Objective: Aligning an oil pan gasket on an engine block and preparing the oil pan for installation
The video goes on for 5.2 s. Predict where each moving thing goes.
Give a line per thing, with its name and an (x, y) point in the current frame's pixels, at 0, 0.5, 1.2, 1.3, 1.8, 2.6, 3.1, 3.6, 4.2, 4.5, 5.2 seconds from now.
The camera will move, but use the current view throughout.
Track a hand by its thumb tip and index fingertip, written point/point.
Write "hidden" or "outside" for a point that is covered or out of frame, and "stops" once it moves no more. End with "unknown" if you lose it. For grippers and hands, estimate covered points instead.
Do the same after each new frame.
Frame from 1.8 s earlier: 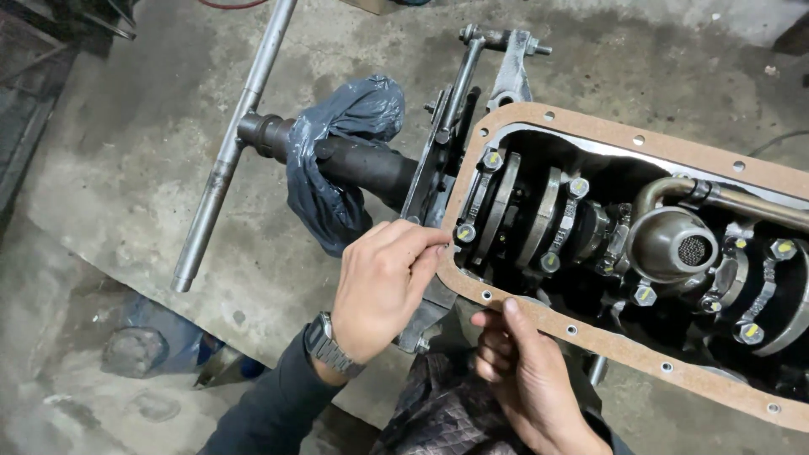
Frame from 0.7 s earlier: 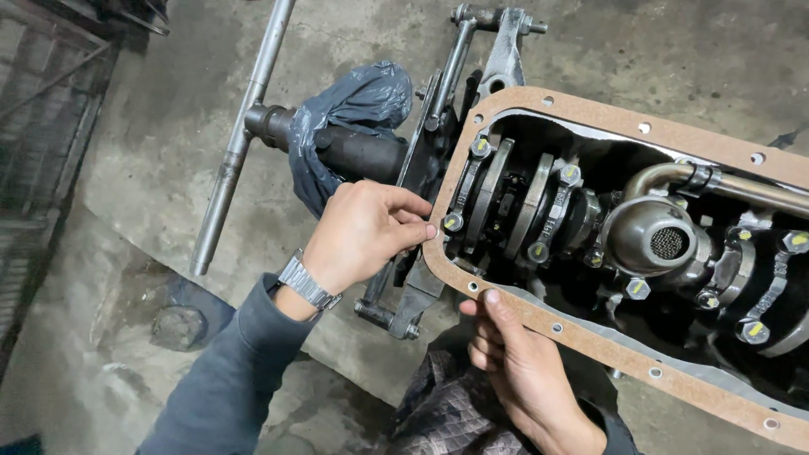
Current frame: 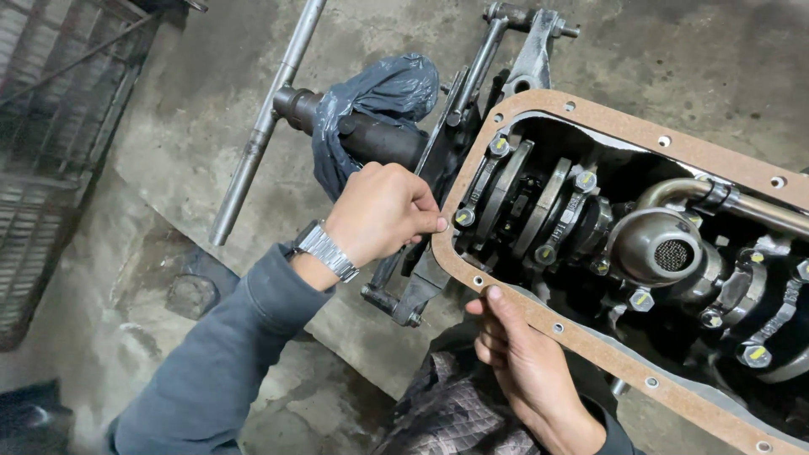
left hand: (446, 220)/(430, 227) (432, 226)/(434, 222) (412, 247)/(431, 229) (411, 242)/(428, 230) (400, 232)/(421, 222) (406, 235)/(422, 221) (407, 225)/(427, 218) (408, 233)/(423, 221) (416, 248)/(418, 224) (421, 248)/(420, 221) (510, 433)/(522, 424)
right hand: (496, 287)/(467, 306) (500, 296)/(464, 313) (467, 280)/(447, 226) (466, 275)/(445, 225) (467, 272)/(443, 226) (463, 271)/(444, 226) (463, 272)/(444, 228) (450, 266)/(434, 233) (487, 355)/(469, 349) (508, 359)/(486, 348) (540, 397)/(496, 366)

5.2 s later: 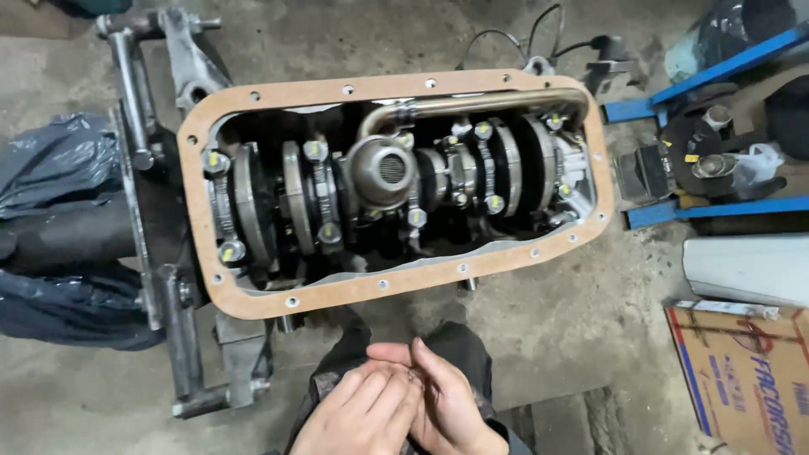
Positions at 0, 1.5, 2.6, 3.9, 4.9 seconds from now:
left hand: (412, 395)/(416, 378) (740, 141)/(731, 128) (625, 105)/(626, 101) (635, 116)/(615, 111) (661, 102)/(631, 109)
right hand: (419, 344)/(374, 351) (647, 138)/(649, 150) (568, 75)/(583, 101) (586, 67)/(587, 106) (570, 96)/(557, 83)

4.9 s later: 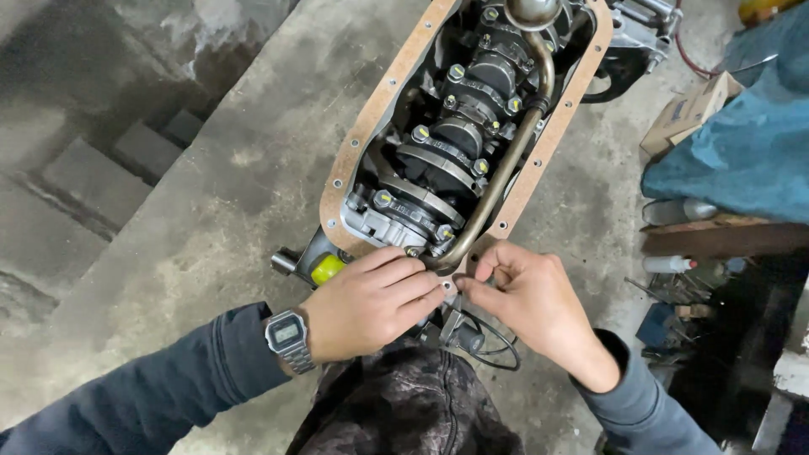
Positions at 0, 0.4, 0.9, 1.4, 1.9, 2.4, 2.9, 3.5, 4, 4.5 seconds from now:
left hand: (434, 302)/(437, 294) (431, 303)/(435, 292) (430, 300)/(446, 287) (428, 297)/(442, 286) (431, 305)/(445, 290) (417, 303)/(442, 288) (505, 413)/(503, 412) (669, 421)/(652, 407) (510, 307)/(512, 323) (497, 283)/(489, 279)
right hand: (466, 288)/(484, 284) (457, 286)/(476, 278) (467, 291)/(475, 288) (468, 293)/(478, 288) (463, 289)/(469, 290) (468, 276)/(479, 283) (521, 398)/(488, 379) (594, 358)/(570, 347) (574, 317)/(546, 317) (515, 275)/(491, 263)

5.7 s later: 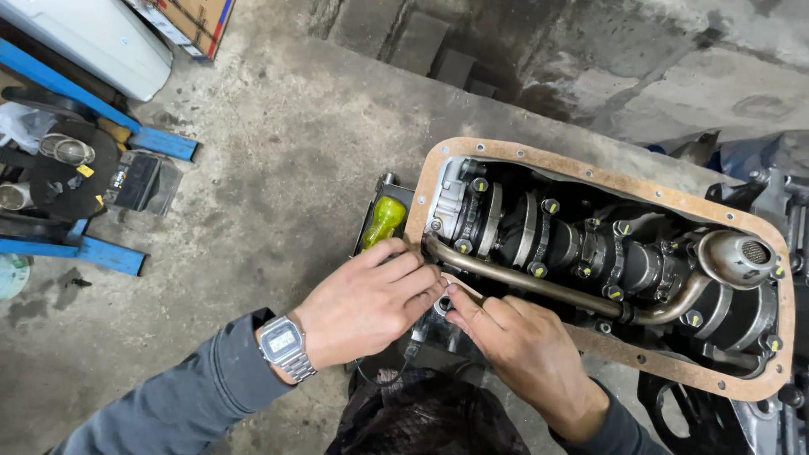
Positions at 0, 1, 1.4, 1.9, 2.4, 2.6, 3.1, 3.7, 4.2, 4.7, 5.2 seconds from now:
small metal washer: hidden hidden hidden (470, 391) (480, 418) (486, 412) (484, 367) (482, 314) stops
small metal washer: hidden hidden hidden (483, 389) (491, 418) (500, 408) hidden hidden hidden hidden (526, 414)
left hand: (425, 300)/(435, 287) (441, 281)/(439, 287) (441, 283)/(437, 277) (463, 390)/(456, 376) (484, 418)/(471, 416) (495, 418)/(484, 409) (495, 326)/(492, 315) (477, 329)/(485, 313) (480, 335)/(481, 324) (480, 334)/(479, 323) (533, 438)/(529, 416)
right hand: (453, 323)/(449, 285) (482, 325)/(451, 295) (473, 319)/(449, 291) (512, 354)/(458, 340) (519, 381)/(463, 359) (523, 377)/(475, 348) (506, 381)/(496, 357) (512, 359)/(496, 318) (521, 377)/(496, 320) (530, 368)/(504, 327) (555, 389)/(499, 366)

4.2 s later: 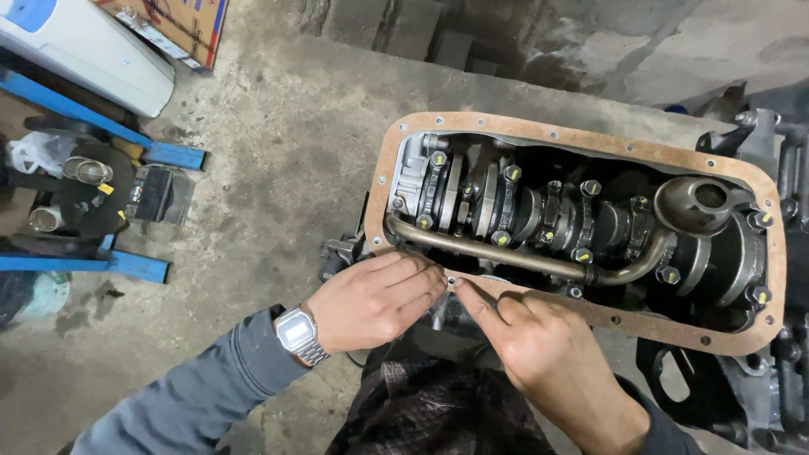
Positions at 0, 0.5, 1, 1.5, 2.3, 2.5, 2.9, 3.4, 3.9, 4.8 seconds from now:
small metal washer: hidden hidden (509, 377) (522, 355) (549, 309) (548, 308) (547, 303) (548, 305) (547, 301) (564, 314)
small metal washer: hidden hidden hidden (520, 387) hidden hidden hidden hidden hidden (601, 413)
left hand: (438, 297)/(441, 286) (439, 297)/(440, 286) (503, 396)/(501, 376) (527, 377)/(523, 364) (532, 319)/(541, 304) (528, 320)/(534, 306) (527, 314)/(535, 305) (528, 318)/(536, 313) (537, 321)/(544, 307) (610, 429)/(595, 409)
right hand: (490, 337)/(461, 283) (496, 327)/(466, 289) (533, 350)/(480, 331) (534, 358)/(498, 345) (549, 337)/(559, 319) (548, 332)/(551, 314) (569, 335)/(544, 307) (571, 326)/(547, 306) (571, 326)/(544, 307) (671, 397)/(586, 353)

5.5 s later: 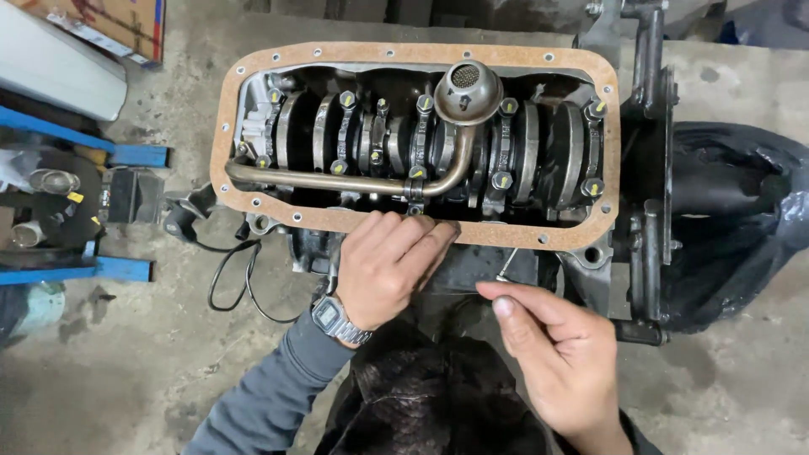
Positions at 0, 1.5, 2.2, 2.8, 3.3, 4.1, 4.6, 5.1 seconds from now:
small metal washer: hidden hidden hidden (461, 337) (521, 357) (624, 391) (542, 236) hidden
left hand: (451, 237)/(454, 223) (442, 248)/(450, 233) (430, 259)/(445, 243) (449, 343)/(457, 323) (459, 370)/(471, 355) (640, 398)/(633, 394) (542, 246)/(535, 244) (551, 237)/(547, 232)
right hand: (499, 304)/(481, 286) (491, 259)/(467, 233) (463, 317)/(449, 311) (530, 343)/(465, 279) (548, 364)/(469, 294) (622, 389)/(616, 383) (607, 295)/(601, 294) (598, 284)/(586, 286)

